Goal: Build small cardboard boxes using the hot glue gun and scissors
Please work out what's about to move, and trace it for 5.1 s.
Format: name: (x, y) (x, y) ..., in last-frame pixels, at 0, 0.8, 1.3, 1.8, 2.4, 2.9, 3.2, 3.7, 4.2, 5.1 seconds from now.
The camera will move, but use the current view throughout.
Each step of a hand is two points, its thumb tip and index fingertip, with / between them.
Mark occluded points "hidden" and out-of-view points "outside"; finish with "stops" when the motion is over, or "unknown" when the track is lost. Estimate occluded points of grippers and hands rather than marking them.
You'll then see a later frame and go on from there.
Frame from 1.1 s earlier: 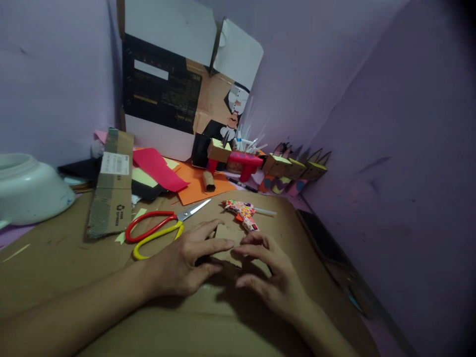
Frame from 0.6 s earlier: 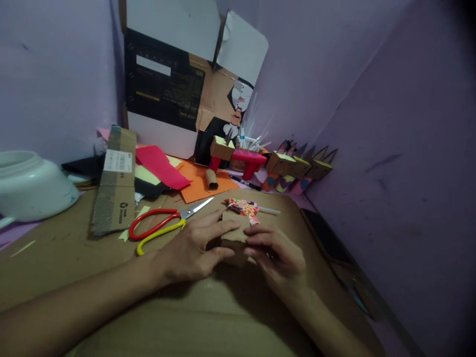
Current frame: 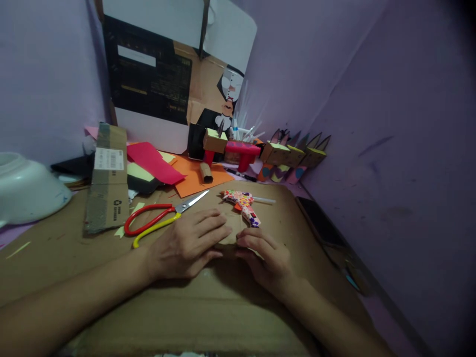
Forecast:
small brown cardboard box: (231, 239) (228, 239) (229, 239) (229, 239) (231, 240) (229, 229) (229, 239) (226, 236) (226, 237) (227, 227)
left hand: (219, 249)/(231, 235) (212, 253)/(222, 246) (229, 231)/(217, 239) (228, 233)/(217, 236) (228, 235)/(219, 239) (217, 246)/(232, 225) (222, 240)/(230, 219) (222, 235)/(229, 217) (221, 235)/(232, 211) (226, 222)/(233, 210)
right hand: (241, 249)/(234, 248) (240, 249)/(229, 251) (239, 248)/(230, 249) (239, 248)/(231, 250) (239, 246)/(235, 251) (241, 227)/(240, 229) (241, 231)/(239, 225) (236, 226)/(233, 219) (238, 228)/(235, 225) (237, 216)/(233, 214)

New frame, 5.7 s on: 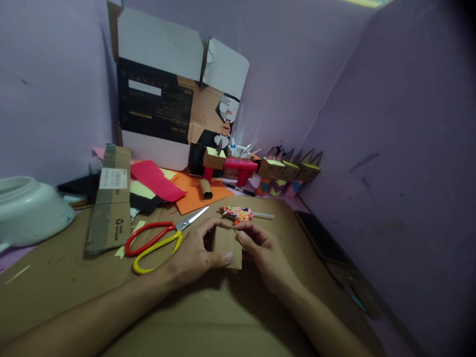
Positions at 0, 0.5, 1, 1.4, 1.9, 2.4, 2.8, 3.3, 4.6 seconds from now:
small brown cardboard box: (228, 246) (218, 241) (214, 243) (216, 244) (218, 247) (217, 246) (219, 247) (218, 244) (217, 249)
floral-patterned hot glue gun: (240, 214) (239, 215) (266, 224) (269, 237) (262, 246) (254, 247) (254, 249) (269, 242) (268, 240)
left hand: (235, 258)/(232, 229) (221, 250)/(216, 223) (220, 252)/(216, 224) (221, 255)/(217, 224) (222, 257)/(221, 222) (223, 259)/(222, 224) (227, 259)/(223, 220) (229, 255)/(222, 220) (221, 258)/(221, 227)
right hand: (240, 228)/(235, 231) (236, 225)/(249, 229) (272, 241)/(269, 245) (277, 255)/(271, 254) (269, 262)/(263, 253) (266, 261)/(256, 247) (270, 263)/(259, 247) (270, 259)/(264, 248) (275, 258)/(266, 244)

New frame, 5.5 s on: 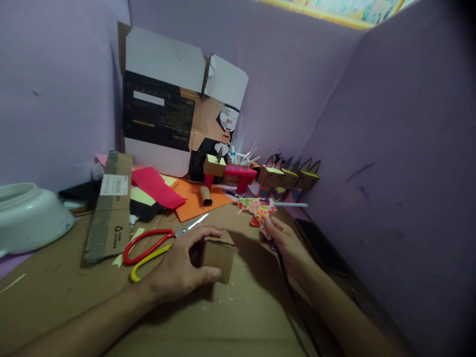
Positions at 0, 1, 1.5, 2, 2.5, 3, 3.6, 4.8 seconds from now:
small brown cardboard box: (218, 258) (231, 240) (222, 266) (223, 269) (224, 269) (222, 259) (225, 261) (223, 257)
floral-patterned hot glue gun: (257, 208) (239, 218) stops
left hand: (219, 271)/(220, 238) (221, 259)/(213, 207) (210, 270)/(234, 232) (207, 285)/(237, 238) (208, 287)/(235, 236) (207, 281)/(231, 226) (225, 256)/(226, 240) (223, 253)/(224, 239)
right hand: (261, 217)/(261, 233) (242, 231)/(223, 221) (226, 272)/(224, 223) (224, 270)/(226, 230) (227, 270)/(228, 231) (231, 260)/(224, 230) (229, 262)/(225, 233) (228, 249)/(225, 238)

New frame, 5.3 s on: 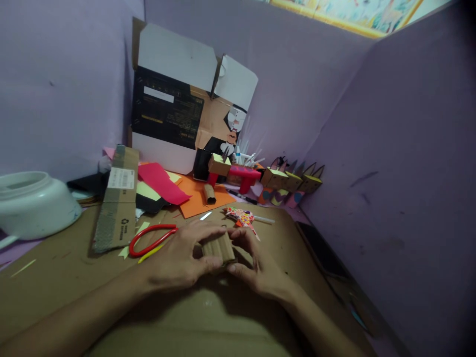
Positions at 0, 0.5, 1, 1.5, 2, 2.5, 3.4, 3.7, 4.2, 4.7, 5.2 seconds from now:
small brown cardboard box: (219, 249) (228, 258) (229, 257) (230, 259) (231, 260) (232, 262) (232, 262) (232, 261) (232, 260) (233, 258) (229, 255)
left hand: (221, 263)/(229, 231) (227, 274)/(242, 232) (228, 272)/(245, 237) (224, 273)/(246, 240) (225, 276)/(242, 242) (231, 275)/(242, 245) (231, 275)/(239, 245) (231, 276)/(241, 246) (226, 275)/(239, 246) (210, 269)/(244, 253) (222, 268)/(239, 242)
right hand: (227, 265)/(229, 241) (233, 282)/(237, 228) (237, 280)/(237, 230) (238, 281)/(237, 232) (239, 280)/(237, 234) (240, 285)/(239, 237) (242, 283)/(236, 237) (244, 283)/(236, 236) (244, 282)/(236, 235) (244, 280)/(236, 235) (247, 273)/(239, 234)

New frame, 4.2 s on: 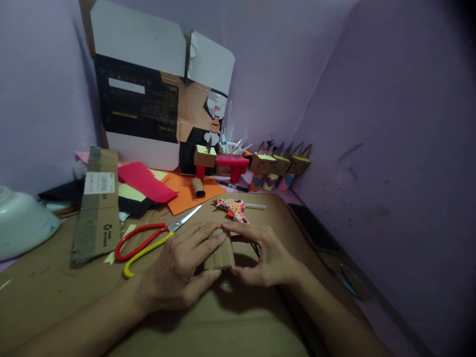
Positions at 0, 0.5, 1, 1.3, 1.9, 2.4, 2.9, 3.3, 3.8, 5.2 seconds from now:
small brown cardboard box: (219, 252) (219, 250) (215, 248) (214, 242) (212, 238) (217, 244) (220, 245) (215, 244) (219, 242) (218, 238)
left hand: (215, 267)/(226, 237) (197, 264)/(229, 244) (210, 261)/(225, 233) (195, 253)/(215, 218) (188, 249)/(210, 224) (195, 259)/(210, 219) (202, 255)/(201, 207) (212, 262)/(211, 215) (222, 267)/(211, 213) (213, 262)/(213, 210)
right hand: (234, 271)/(221, 227) (234, 270)/(221, 227) (235, 263)/(224, 225) (260, 214)/(253, 225) (246, 226)/(246, 203) (231, 260)/(228, 220) (222, 259)/(231, 225) (224, 261)/(222, 223) (207, 277)/(224, 215) (204, 264)/(223, 212)

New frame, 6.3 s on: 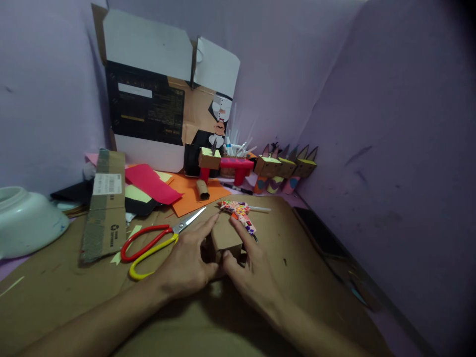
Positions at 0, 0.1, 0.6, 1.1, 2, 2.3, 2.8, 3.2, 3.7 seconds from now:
small brown cardboard box: (225, 240) (225, 239) (215, 238) (214, 237) (202, 234) (202, 240) (195, 256) stops
floral-patterned hot glue gun: (238, 210) (238, 210) (238, 210) (239, 210) (246, 219) (241, 226) (239, 233) stops
left hand: (225, 259)/(219, 212) (227, 261)/(220, 211) (217, 242)/(213, 212) (214, 231)/(215, 218) (202, 227)/(199, 234) (205, 232)/(204, 239) (204, 239)/(190, 252) (205, 238)/(191, 248) (205, 238)/(191, 246)
right hand: (225, 252)/(228, 216) (226, 249)/(228, 217) (244, 220)/(241, 210) (241, 219)/(242, 220) (247, 239)/(246, 234) (244, 247)/(236, 235) (242, 252)/(234, 241) (244, 253)/(236, 245) (247, 251)/(239, 248)

